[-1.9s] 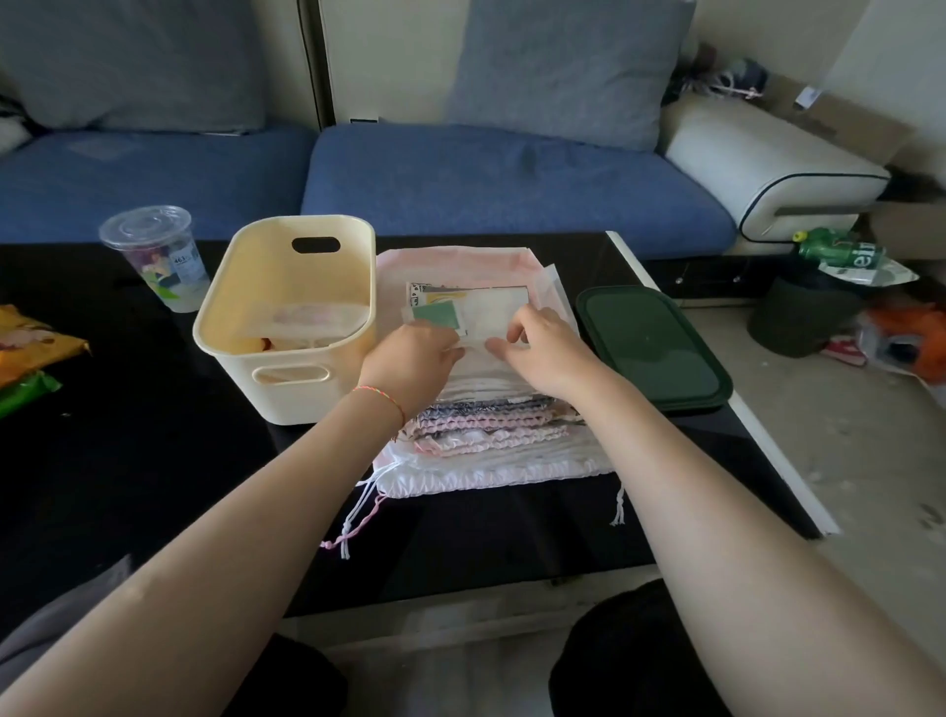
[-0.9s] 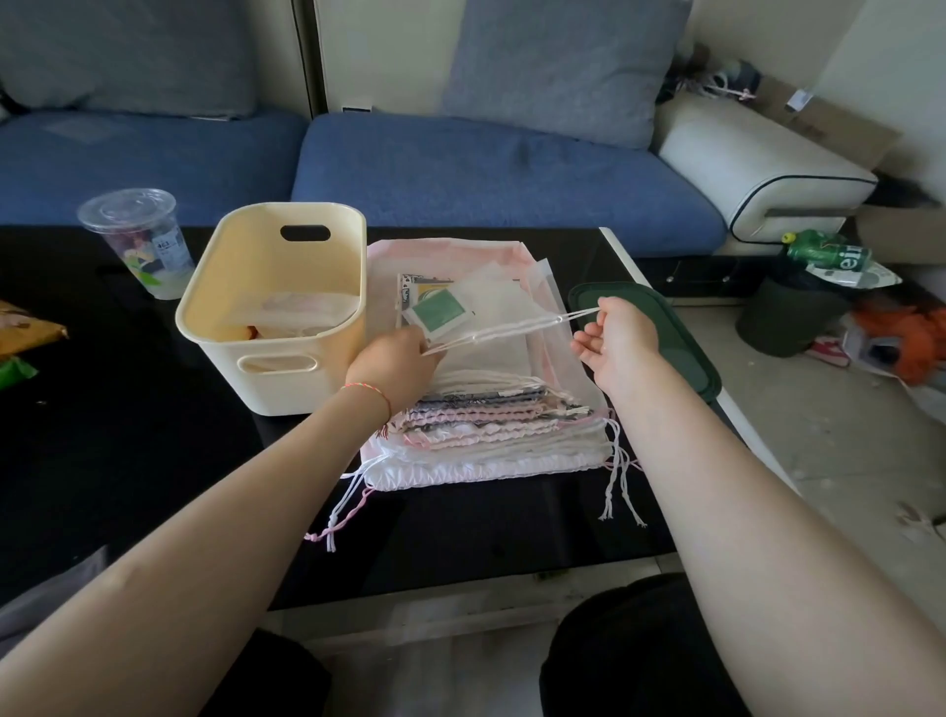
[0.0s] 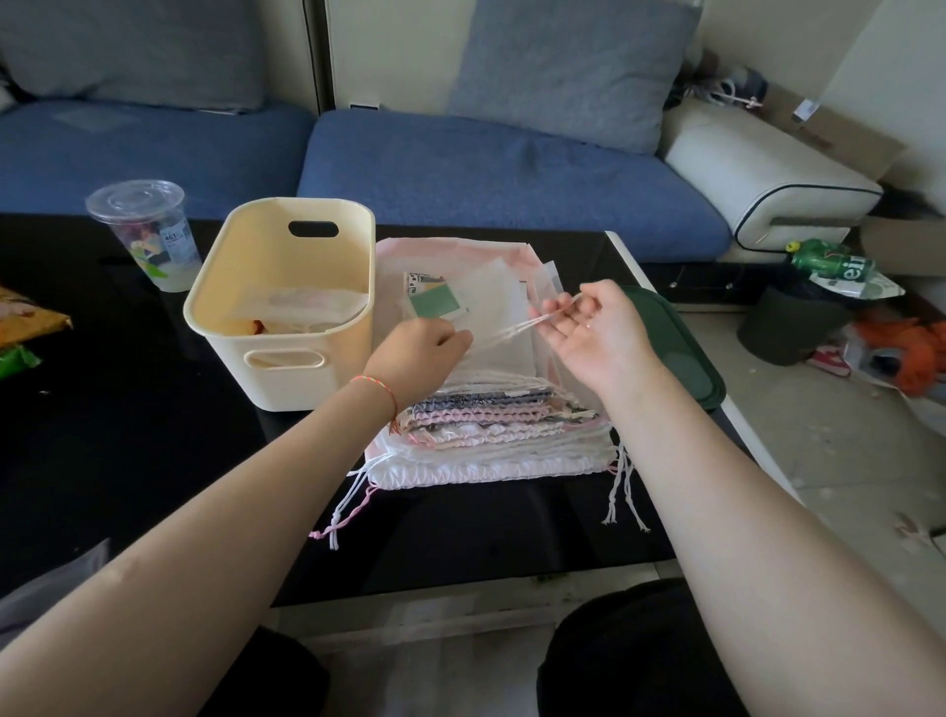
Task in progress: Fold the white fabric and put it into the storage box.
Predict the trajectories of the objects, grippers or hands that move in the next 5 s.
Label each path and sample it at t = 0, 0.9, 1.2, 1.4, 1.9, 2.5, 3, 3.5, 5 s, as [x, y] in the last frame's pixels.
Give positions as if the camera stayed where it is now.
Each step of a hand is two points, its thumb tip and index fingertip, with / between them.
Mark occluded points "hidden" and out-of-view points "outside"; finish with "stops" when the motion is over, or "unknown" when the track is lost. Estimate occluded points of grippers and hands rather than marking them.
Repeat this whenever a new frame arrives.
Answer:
small white drawstring pouch with green packet: [473, 303] [482, 312] [484, 313] [486, 316] [488, 329] [483, 329] [482, 331] [481, 329] [480, 337]
left hand: [463, 330]/[432, 358] [480, 303]/[490, 332] [481, 287]/[502, 276] [501, 283]/[507, 259] [494, 339]/[493, 357] [435, 335]/[454, 346] [489, 357]/[470, 381] [488, 331]/[484, 361] [485, 349]/[483, 331]
right hand: [574, 297]/[596, 311] [489, 344]/[487, 327] [467, 333]/[464, 342] [473, 322]/[465, 344] [521, 291]/[506, 307] [508, 364]/[507, 361] [515, 290]/[522, 322] [489, 341]/[485, 330] [502, 331]/[487, 318]

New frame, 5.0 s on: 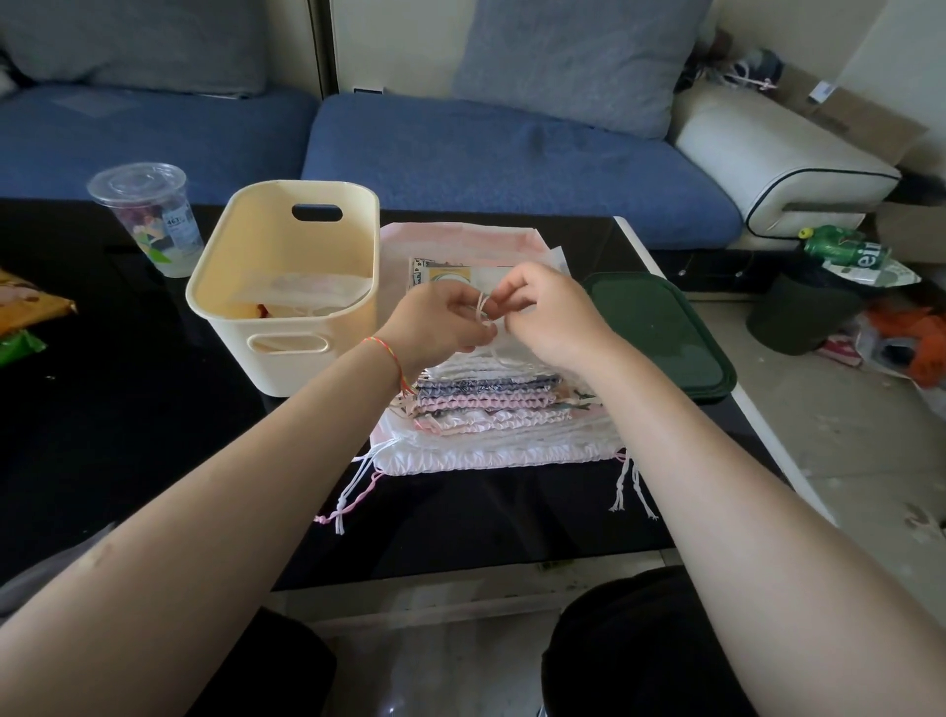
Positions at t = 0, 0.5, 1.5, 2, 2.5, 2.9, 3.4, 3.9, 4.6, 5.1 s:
left hand: [492, 335]/[490, 316] [468, 320]/[471, 311] [472, 328]/[472, 321] [467, 321]/[465, 323] [460, 312]/[459, 323] [463, 313]/[460, 320] [458, 315]/[455, 327] [449, 308]/[448, 317] [421, 301]/[416, 316] [471, 346]/[461, 333]
right hand: [509, 315]/[493, 302] [488, 324]/[482, 308] [475, 338]/[472, 335] [494, 322]/[490, 337] [496, 335]/[491, 324] [488, 334]/[489, 330] [520, 279]/[509, 282] [486, 315]/[500, 293] [507, 334]/[514, 332] [485, 323]/[488, 313]

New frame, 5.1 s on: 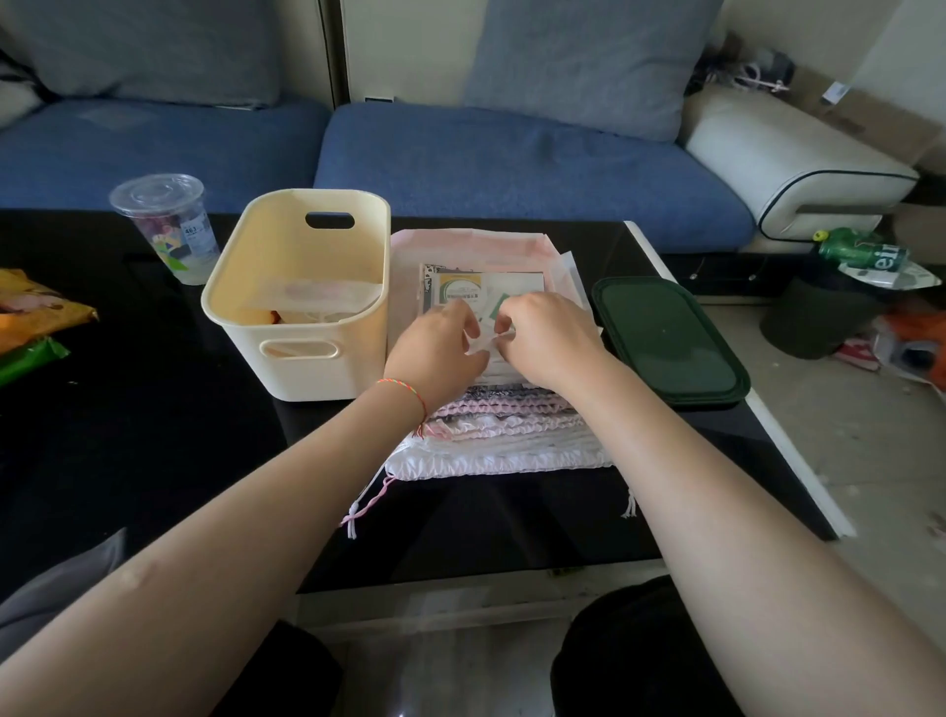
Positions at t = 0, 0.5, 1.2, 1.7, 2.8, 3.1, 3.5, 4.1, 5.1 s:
left hand: [482, 352]/[471, 339] [479, 312]/[490, 329] [475, 330]/[493, 337] [477, 326]/[487, 347] [476, 316]/[465, 298] [467, 324]/[468, 313] [478, 339]/[477, 316] [487, 325]/[486, 315] [480, 321]/[476, 334]
right hand: [496, 329]/[499, 319] [485, 334]/[490, 335] [474, 324]/[487, 338] [495, 327]/[484, 314] [474, 339]/[494, 326] [485, 333]/[484, 327] [493, 328]/[487, 329] [505, 319]/[498, 327] [496, 335]/[487, 324]

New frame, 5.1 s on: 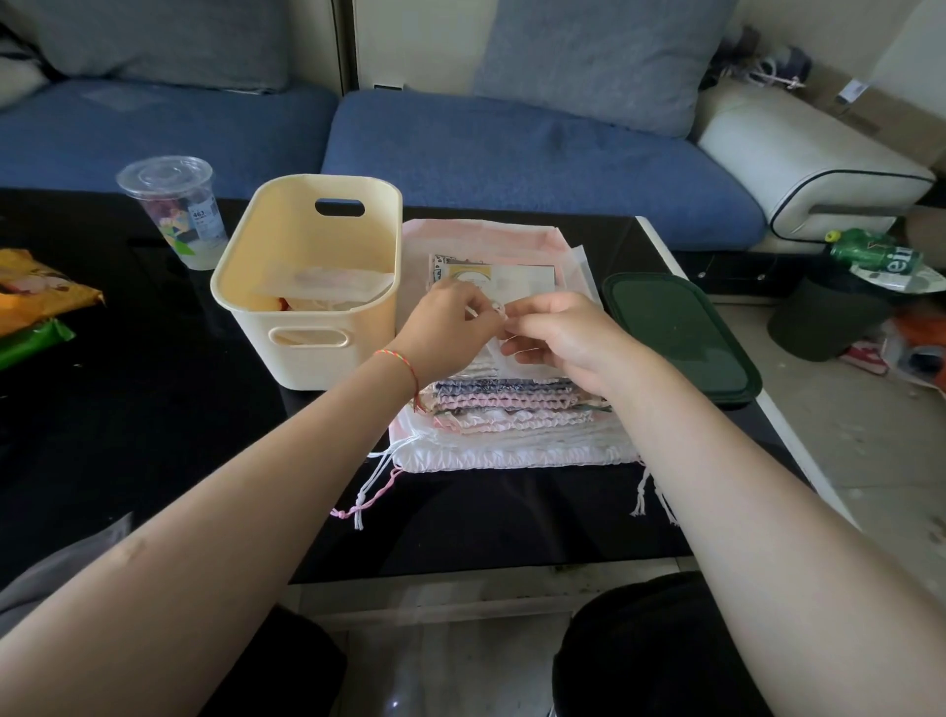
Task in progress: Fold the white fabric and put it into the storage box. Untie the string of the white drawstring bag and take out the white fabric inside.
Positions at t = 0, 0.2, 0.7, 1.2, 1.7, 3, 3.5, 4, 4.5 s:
small white drawstring pouch with green packet: [498, 331] [501, 334] [502, 346] [496, 348] [514, 315] [524, 295] [347, 158] [315, 229] [327, 240]
left hand: [492, 313]/[487, 326] [489, 317]/[468, 345] [459, 334]/[461, 346] [450, 341]/[455, 342] [512, 321]/[490, 309] [469, 297]/[479, 276] [276, 158]/[286, 150] [316, 233]/[320, 222] [315, 210]/[331, 218]
right hand: [507, 327]/[499, 317] [519, 325]/[509, 322] [551, 320]/[547, 333] [540, 313]/[536, 323] [512, 308]/[525, 312] [558, 308]/[583, 322] [425, 174]/[418, 164] [347, 217]/[333, 227] [368, 205]/[362, 222]

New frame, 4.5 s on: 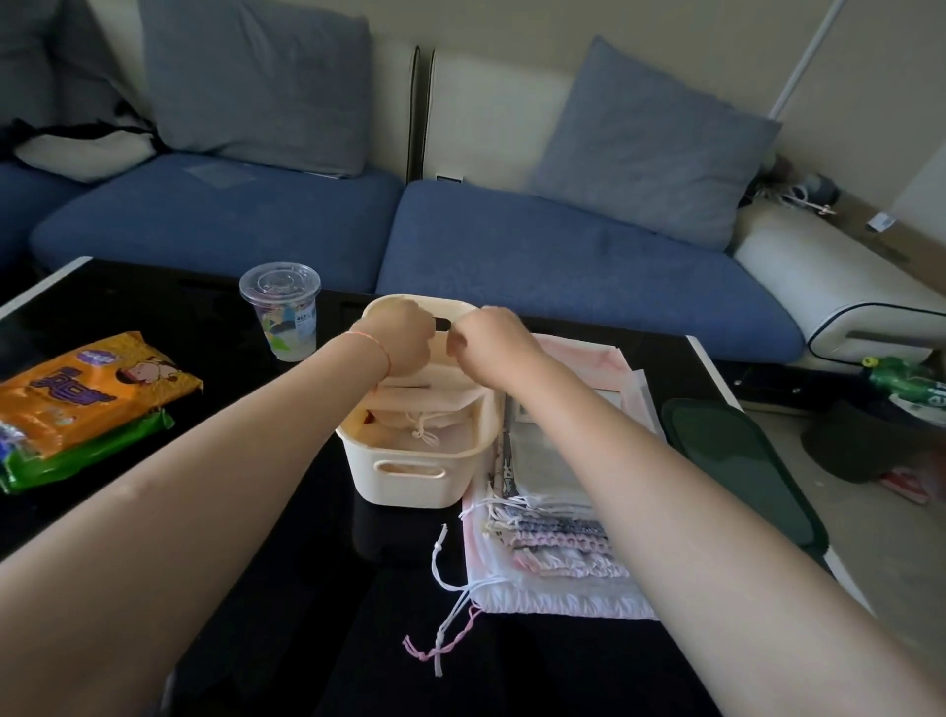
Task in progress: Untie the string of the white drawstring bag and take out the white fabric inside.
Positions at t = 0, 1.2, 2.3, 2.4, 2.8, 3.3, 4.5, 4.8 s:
small white drawstring pouch with green packet: [433, 373] [443, 392] stops
small white drawstring pouch with yellow packet: hidden [571, 417] [578, 421] [581, 422] [570, 434] [586, 442] [571, 451] [553, 458]
left hand: [417, 336]/[426, 339] [548, 468]/[535, 463] [536, 454]/[520, 470] [552, 449]/[533, 471] [500, 466]/[506, 481] [588, 415]/[574, 448] [588, 428]/[591, 426] [556, 449]/[562, 451]
right hand: [468, 339]/[456, 348] [618, 464]/[624, 467] [670, 454]/[694, 480] [652, 448]/[692, 479] [699, 457]/[709, 476] [623, 426]/[657, 455] [562, 473]/[556, 459] [562, 457]/[567, 468]

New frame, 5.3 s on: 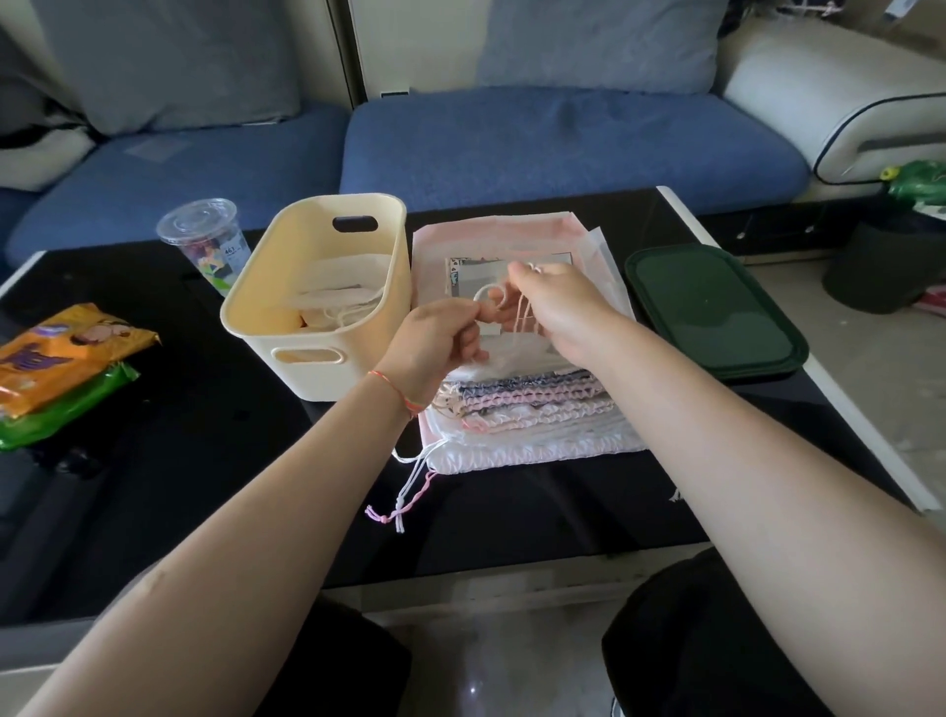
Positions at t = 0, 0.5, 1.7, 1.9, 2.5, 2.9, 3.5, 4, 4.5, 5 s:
small white drawstring pouch with yellow packet: [501, 333] [500, 328] [493, 318] [500, 322] [493, 327] [495, 327] [496, 317] [494, 317] [502, 311] [502, 312]
left hand: [476, 313]/[491, 325] [492, 341]/[503, 376] [476, 323]/[483, 322] [490, 333]/[497, 320] [474, 330]/[482, 321] [476, 328]/[485, 317] [471, 321]/[474, 330] [449, 316]/[450, 330] [461, 263]/[468, 337] [493, 328]/[495, 351]
right hand: [516, 262]/[498, 295] [513, 262]/[501, 273] [498, 332]/[503, 344] [505, 323]/[494, 309] [497, 340]/[488, 323] [490, 341]/[481, 335] [519, 276]/[515, 280] [517, 322]/[527, 321] [505, 340]/[520, 332] [500, 340]/[510, 333]

